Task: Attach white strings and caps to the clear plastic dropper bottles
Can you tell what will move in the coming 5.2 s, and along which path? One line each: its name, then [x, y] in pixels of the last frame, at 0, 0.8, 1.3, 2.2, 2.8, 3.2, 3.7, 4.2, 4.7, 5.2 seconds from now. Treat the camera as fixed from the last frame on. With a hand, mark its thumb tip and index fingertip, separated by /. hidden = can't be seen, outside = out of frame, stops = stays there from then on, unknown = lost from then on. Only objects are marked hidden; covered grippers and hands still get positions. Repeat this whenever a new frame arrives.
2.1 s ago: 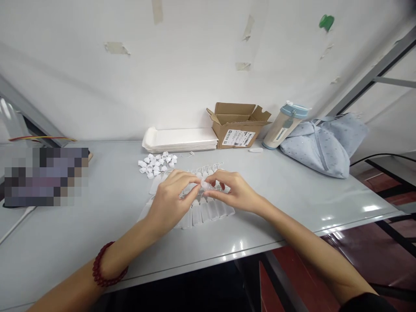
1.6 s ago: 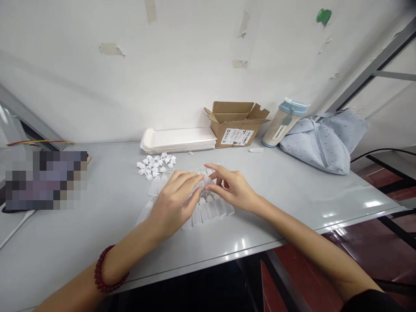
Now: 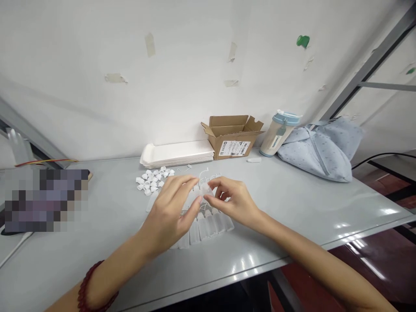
clear plastic dropper bottle: [207, 192] [237, 209] [238, 218] [234, 216] stops
clear plastic dropper bottle: [141, 233] [141, 233] [141, 233] [141, 235] [143, 242] stops
clear plastic dropper bottle: [254, 160] [254, 160] [254, 160] [254, 160] [255, 162] [256, 162] [251, 162] [193, 176] [186, 189] [185, 196]
white nozzle with string: [202, 179] [232, 195] [230, 199] [228, 204] [228, 205] [228, 205] [228, 205] [228, 205] hidden hidden
white nozzle with string: [190, 166] [190, 166] [190, 166] [190, 166] [190, 166] [188, 166] [184, 164] [167, 181] [181, 186] [185, 189]
left hand: [196, 197]/[204, 183] [237, 217]/[238, 201] [235, 224]/[235, 215] [144, 229]/[136, 240] [149, 202]/[130, 222] [184, 165]/[188, 165] [183, 163]/[183, 169] [174, 175]/[175, 189] [183, 183]/[179, 189] [185, 188]/[186, 187]
right hand: [206, 197]/[207, 190] [241, 199]/[240, 206] [243, 206]/[243, 212] [244, 212]/[238, 208] [241, 171]/[239, 170] [263, 167]/[254, 159] [247, 163]/[244, 158] [196, 179]/[192, 168] [190, 192]/[186, 185] [189, 200]/[182, 187]

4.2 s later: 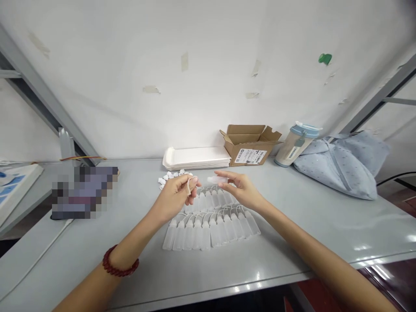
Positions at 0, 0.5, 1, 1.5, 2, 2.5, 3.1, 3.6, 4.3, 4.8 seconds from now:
clear plastic dropper bottle: [216, 180] [213, 191] [213, 197] [219, 195] [221, 197] [220, 201] [222, 200] [221, 201] [225, 202] [227, 198]
white nozzle with string: [190, 183] [202, 189] [206, 192] [211, 188] [213, 189] [210, 195] [212, 197] stops
small white cap: hidden hidden hidden hidden [173, 189] [204, 198] [211, 198] stops
left hand: [201, 178]/[199, 191] [208, 186]/[202, 191] [210, 190]/[209, 190] [184, 185]/[186, 179] [174, 191]/[173, 194] [211, 194]/[209, 196] [213, 199]/[213, 202] [216, 203]/[212, 200] [215, 202]/[211, 205] [217, 206]/[214, 205]
right hand: [217, 183]/[212, 173] [213, 195]/[208, 188] [212, 202]/[204, 189] [215, 196]/[211, 192] [214, 198]/[214, 191] [213, 204]/[212, 195] [217, 202]/[220, 195] [215, 205]/[219, 195] [215, 203]/[220, 194] [216, 207]/[219, 194]

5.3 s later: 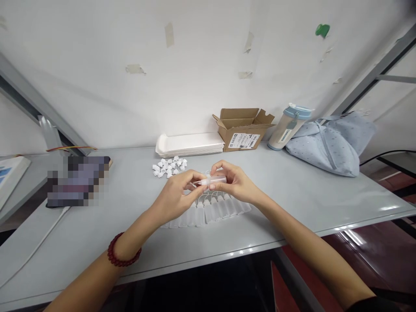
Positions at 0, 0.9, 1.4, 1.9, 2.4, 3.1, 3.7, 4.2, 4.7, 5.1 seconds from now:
clear plastic dropper bottle: [217, 180] [215, 180] [234, 153] [232, 155] [235, 152] stops
clear plastic dropper bottle: hidden hidden [234, 178] [234, 178] [234, 178] [235, 176] [215, 172] [208, 185] stops
white nozzle with string: [203, 182] [206, 184] [226, 152] [224, 155] [228, 152] stops
small white cap: [205, 182] [208, 184] [227, 152] [226, 155] [229, 152] stops
small white cap: hidden [170, 174] [170, 175] [166, 175] [170, 166] [182, 170] [193, 175] [197, 177] [198, 182] [199, 181]
left hand: [209, 186]/[208, 185] [203, 184]/[205, 186] [166, 175]/[173, 175] [168, 177]/[170, 181] [173, 168]/[170, 168] [187, 172]/[186, 168] [193, 172]/[192, 173] [198, 177]/[197, 174] [201, 185]/[199, 181] [203, 183]/[202, 180]
right hand: [210, 186]/[213, 177] [211, 176]/[218, 180] [231, 155]/[230, 152] [234, 159]/[231, 155] [241, 157]/[237, 153] [235, 178]/[236, 176] [215, 174]/[213, 173] [208, 181]/[201, 187] [209, 176]/[211, 181] [209, 175]/[210, 181]

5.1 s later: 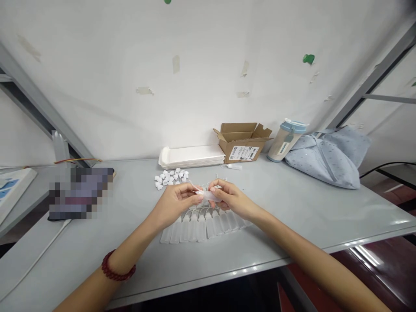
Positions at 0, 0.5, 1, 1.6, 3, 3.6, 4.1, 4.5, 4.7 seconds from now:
left hand: [204, 196]/[204, 192] [204, 193]/[203, 196] [205, 193]/[204, 199] [204, 193]/[202, 198] [205, 196]/[205, 195] [205, 196]/[202, 209] [204, 194]/[204, 208] [205, 200]/[202, 206] [206, 200]/[201, 215]
right hand: [210, 187]/[211, 193] [207, 194]/[209, 188] [210, 189]/[208, 191] [208, 190]/[205, 191] [209, 186]/[216, 200] [210, 196]/[210, 198] [212, 195]/[209, 195] [212, 192]/[212, 201] [210, 195]/[210, 203]

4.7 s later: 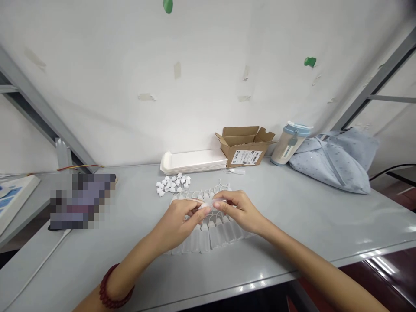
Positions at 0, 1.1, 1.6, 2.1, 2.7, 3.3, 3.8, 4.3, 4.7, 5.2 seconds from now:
clear plastic dropper bottle: [216, 204] [216, 193] [238, 170] stops
clear plastic dropper bottle: hidden hidden [232, 196] [232, 196] [233, 192] [233, 190] [233, 188] [234, 181] [213, 204] [211, 199]
small white cap: [206, 206] [208, 194] [231, 169] stops
left hand: [209, 206]/[203, 223] [206, 202]/[204, 202] [190, 193]/[191, 190] [193, 196]/[195, 191] [196, 199]/[198, 194] [200, 202]/[203, 197] [198, 200]/[200, 195] [197, 196]/[198, 194] [207, 196]/[209, 198] [196, 191]/[195, 201]
right hand: [213, 201]/[213, 209] [217, 187]/[218, 194] [237, 171]/[234, 168] [230, 195]/[227, 181] [233, 193]/[229, 179] [231, 192]/[226, 180] [230, 189]/[226, 184] [229, 179]/[225, 179] [212, 195]/[209, 197] [212, 196]/[207, 191]

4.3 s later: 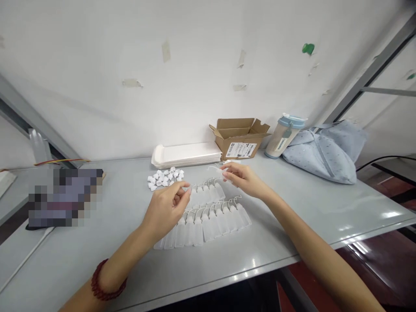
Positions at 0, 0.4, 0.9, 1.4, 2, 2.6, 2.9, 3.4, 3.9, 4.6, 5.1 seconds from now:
clear plastic dropper bottle: [228, 174] [206, 198] [203, 193] [206, 194] [203, 191] [205, 196] [207, 198] [211, 199] [208, 201] [209, 203] [208, 205]
small white cap: hidden hidden [177, 173] [181, 174] [180, 174] [197, 190] [199, 195] [201, 196] [200, 198] [201, 202] [200, 204]
left hand: [191, 191]/[192, 189] [200, 190]/[203, 192] [189, 185]/[189, 195] [180, 176]/[183, 178] [181, 173]/[180, 178] [199, 187]/[201, 191] [201, 191]/[199, 202] [202, 198]/[205, 195] [204, 195]/[200, 210] [206, 198]/[198, 219] [206, 206]/[204, 214]
right hand: [223, 173]/[219, 173] [205, 189]/[203, 191] [205, 190]/[200, 185] [204, 188]/[201, 185] [203, 186]/[203, 185] [203, 190]/[203, 192] [205, 194]/[206, 193] [208, 189]/[210, 192] [206, 196]/[208, 196] stops

